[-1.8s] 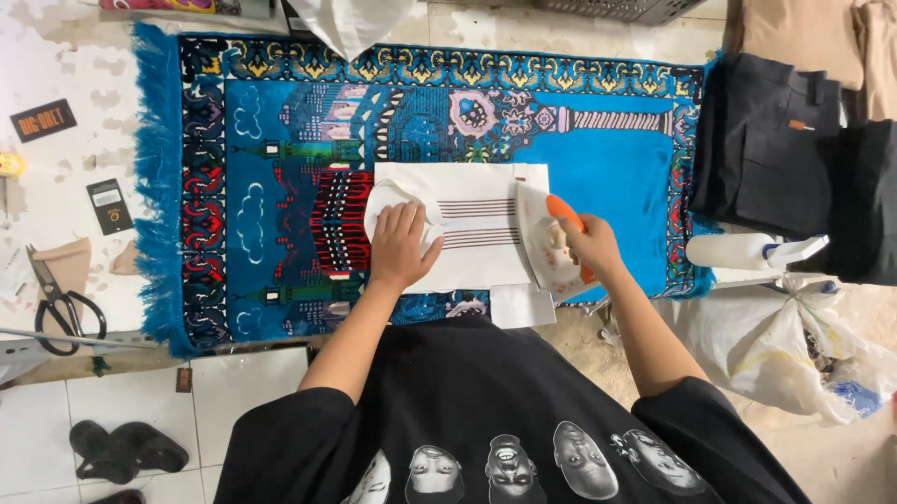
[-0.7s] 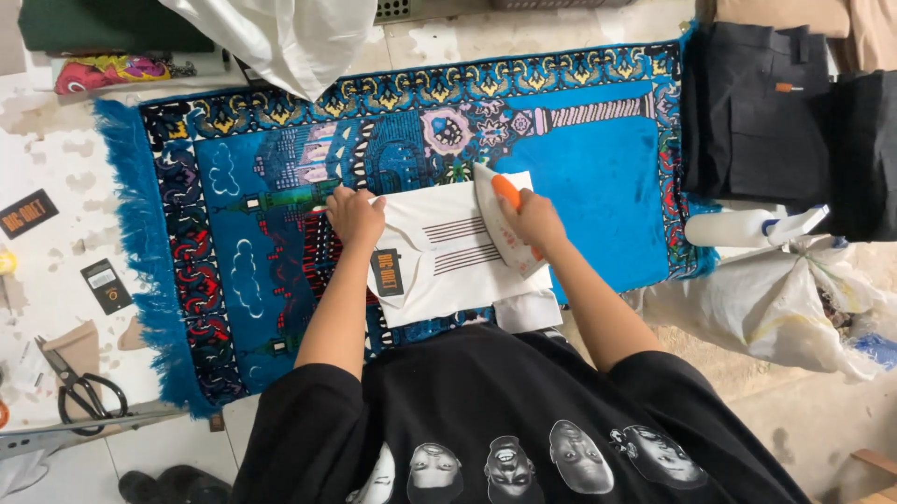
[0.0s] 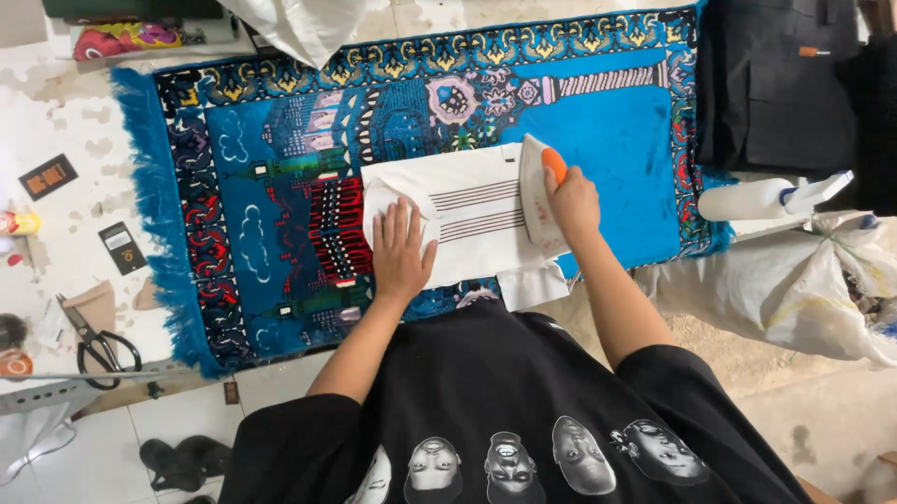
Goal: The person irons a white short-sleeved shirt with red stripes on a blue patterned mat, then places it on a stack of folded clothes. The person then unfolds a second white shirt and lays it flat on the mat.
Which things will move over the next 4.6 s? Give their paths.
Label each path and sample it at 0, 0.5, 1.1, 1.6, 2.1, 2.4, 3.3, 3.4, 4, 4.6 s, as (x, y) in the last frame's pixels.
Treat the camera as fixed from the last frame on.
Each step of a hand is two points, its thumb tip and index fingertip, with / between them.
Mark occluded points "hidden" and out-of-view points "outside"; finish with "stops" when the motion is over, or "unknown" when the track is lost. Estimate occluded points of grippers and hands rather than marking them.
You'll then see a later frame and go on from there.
white and orange iron: (544, 193) (663, 155) (685, 206) (687, 206) (680, 200) (581, 267) (551, 263) (548, 240) (597, 270) (497, 280)
left hand: (435, 238)/(418, 207) (475, 296)/(484, 281) (538, 300)/(540, 289) (508, 239)/(497, 223) (541, 267)/(540, 236) (520, 276)/(514, 245) (507, 276)/(502, 240) (509, 277)/(500, 240) (484, 280)/(474, 242) (398, 293)/(384, 258)
right hand: (544, 170)/(565, 186) (669, 163)/(684, 171) (667, 221)/(697, 217) (668, 232)/(681, 222) (677, 216)/(685, 215) (589, 269)/(588, 265) (553, 262)/(568, 267) (550, 235)/(569, 244) (599, 257)/(611, 274) (499, 280)/(511, 289)

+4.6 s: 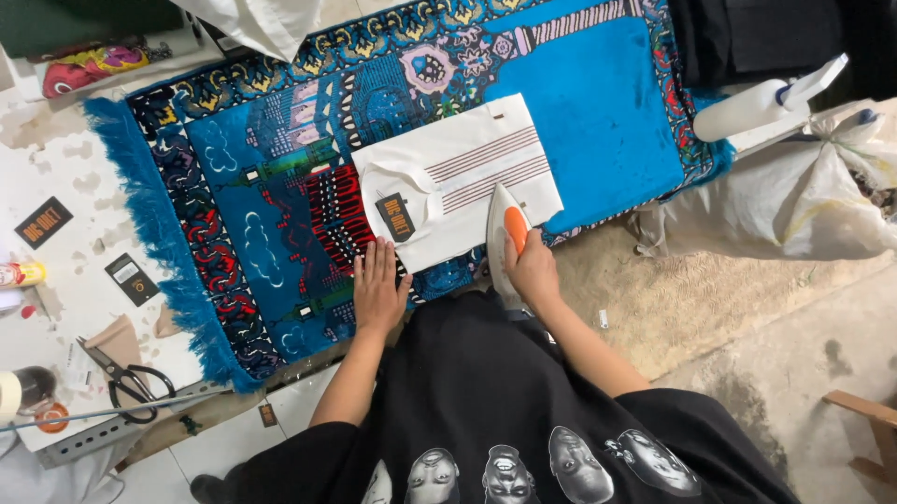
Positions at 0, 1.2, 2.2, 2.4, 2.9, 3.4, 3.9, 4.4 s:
white and orange iron: (507, 241) (497, 257) (615, 198) (665, 130) (661, 140) stops
left hand: (412, 274)/(391, 242) (412, 276)/(392, 241) (402, 261)/(383, 246) (415, 249)/(381, 247) (412, 252)/(403, 255) (434, 257)/(413, 259) (420, 252)/(406, 254) (422, 249)/(407, 248)
right hand: (509, 239)/(523, 248) (497, 251)/(510, 263) (632, 215)/(639, 206) (669, 153)/(682, 148) (641, 159)/(661, 141) (613, 215)/(620, 212) (543, 197)/(559, 185) (532, 232)/(555, 177)

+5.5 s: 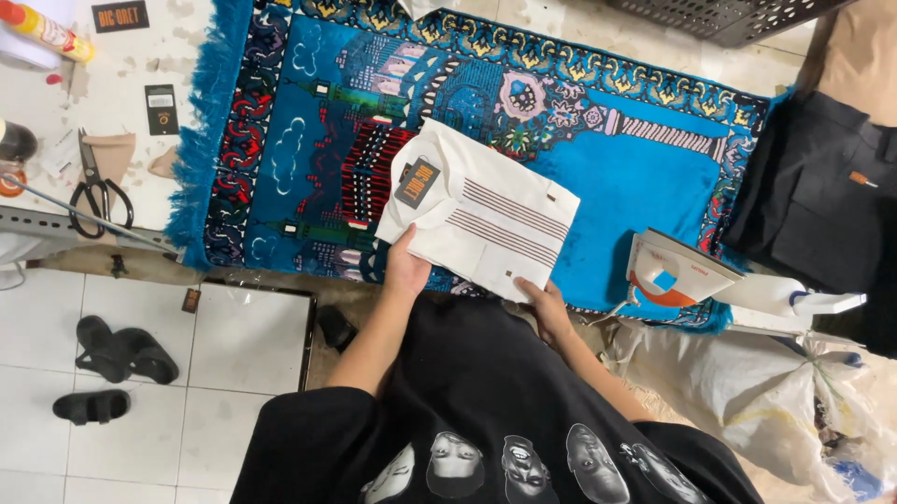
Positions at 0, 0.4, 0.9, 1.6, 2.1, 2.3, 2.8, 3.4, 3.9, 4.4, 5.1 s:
folded white shirt with red stripes: (479, 213) (479, 215) (418, 207) (274, 76) (311, 53) (301, 44) (284, 30) (289, 37) stops
crumpled white shirt: outside outside outside outside outside outside outside outside outside outside (443, 102)
left hand: (417, 213)/(418, 202) (419, 212)/(423, 202) (336, 198)/(345, 185) (134, 59)/(159, 49) (223, 69)/(240, 80) (214, 70)/(216, 80) (230, 81)/(195, 49) (294, 197)/(279, 165) (355, 216)/(355, 218) (332, 214)/(341, 211) (356, 38)/(402, 40)
right hand: (512, 275)/(521, 267) (541, 269)/(545, 261) (464, 259)/(472, 236) (336, 120)/(364, 67) (376, 90)/(400, 84) (362, 78)/(393, 71) (317, 114)/(332, 73) (471, 217)/(502, 193) (495, 148)/(488, 159) outside (461, 304)/(471, 306)

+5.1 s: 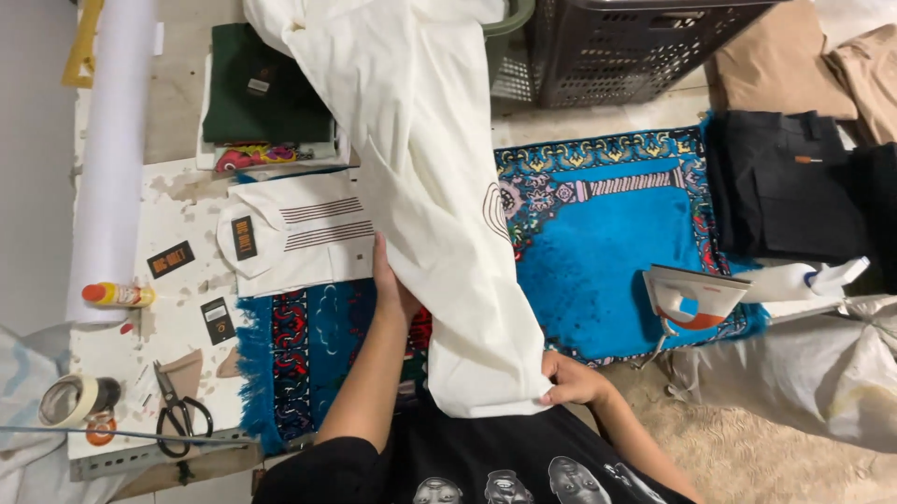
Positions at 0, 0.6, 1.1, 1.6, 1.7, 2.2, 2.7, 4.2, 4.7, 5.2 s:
folded white shirt with red stripes: (306, 231) (306, 231) (306, 231) (306, 231) (306, 231) (306, 231) (306, 231) (313, 240) (390, 261) (501, 284)
crumpled white shirt: (448, 238) (465, 266) (459, 308) (445, 297) (454, 304) (453, 305) (458, 325) (367, 338) stops
left hand: (377, 228)/(406, 212) (458, 373)/(462, 373) (417, 420)/(424, 399) (386, 290)/(365, 275) (390, 253)/(394, 236) (447, 349)/(470, 352) (428, 322)/(413, 307) (264, 277)/(276, 263) (336, 237)/(350, 224) (440, 242)/(452, 231)
right hand: (532, 403)/(541, 401) (546, 348)/(538, 324) (442, 324)/(442, 317) (435, 387)/(443, 377) (433, 385)/(435, 377) (453, 321)/(452, 321) (511, 294)/(521, 294) (365, 254)/(373, 252) (452, 316)/(453, 280) (595, 319)/(582, 314)

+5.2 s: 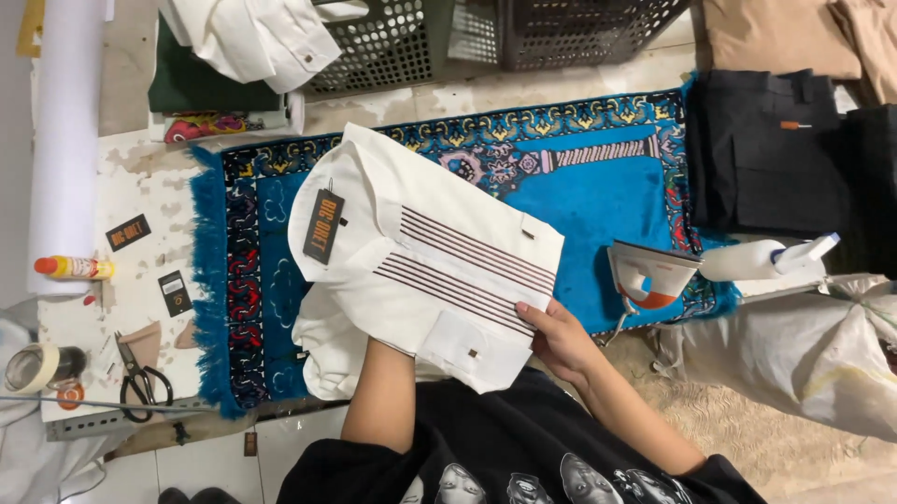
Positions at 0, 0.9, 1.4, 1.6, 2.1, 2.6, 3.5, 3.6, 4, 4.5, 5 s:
folded white shirt with red stripes: (430, 259) (854, 159) outside (865, 114) (807, 141) (761, 165) (791, 151) (797, 149) (774, 169) (803, 172) (805, 173)
thick stack of folded black trousers: (870, 175) (870, 175) (870, 175) (870, 175) (870, 175) outside outside stops
thin stack of folded black trousers: (765, 151) (765, 151) (765, 151) (765, 151) (765, 151) (765, 151) (765, 151) (765, 151) (759, 127) (750, 94) (760, 94)
left hand: (370, 214)/(386, 203) (802, 32)/(808, 46) outside (856, 1)/(866, 18) (813, 66)/(819, 72) (771, 103)/(767, 78) (799, 85)/(805, 74) (808, 82)/(812, 71) (838, 40)/(783, 58) (774, 106)/(752, 96) (737, 113)/(717, 121)
right hand: (514, 297)/(507, 291) outside outside outside (839, 203)/(815, 218) (849, 247)/(843, 260) (844, 205)/(832, 222) (840, 209)/(836, 226) (835, 222)/(831, 248) (896, 211)/(894, 231) (888, 219)/outside

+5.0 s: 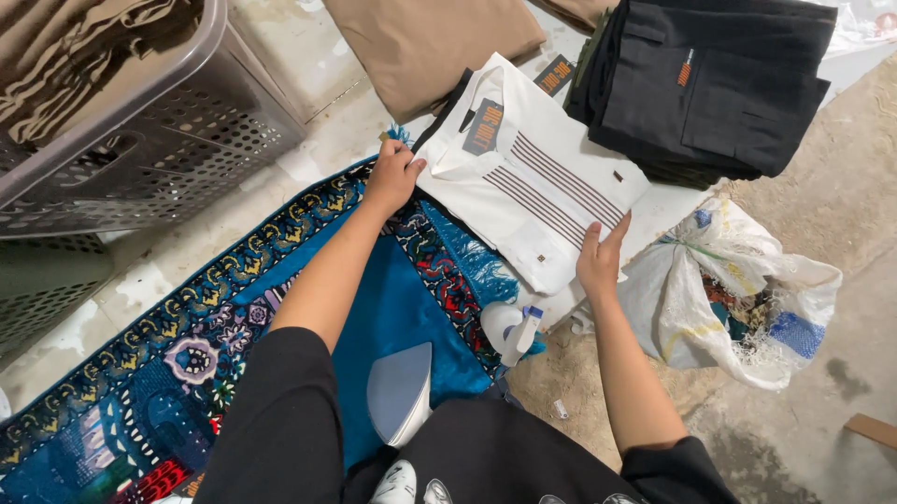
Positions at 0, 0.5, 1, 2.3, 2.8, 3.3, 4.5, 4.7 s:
white spray bottle: (509, 328) (509, 328) (540, 324) (546, 319) stops
thin stack of folded black trousers: (448, 109) (459, 229) stops
left hand: (421, 160)/(414, 169) (355, 260)/(349, 249) (295, 494)/(296, 477) outside outside outside outside outside
right hand: (599, 226)/(628, 213) (494, 372)/(541, 323) (529, 350)/(559, 300) (533, 281)/(519, 247) (590, 406)/(597, 408) outside/(311, 499) outside outside/(236, 502)

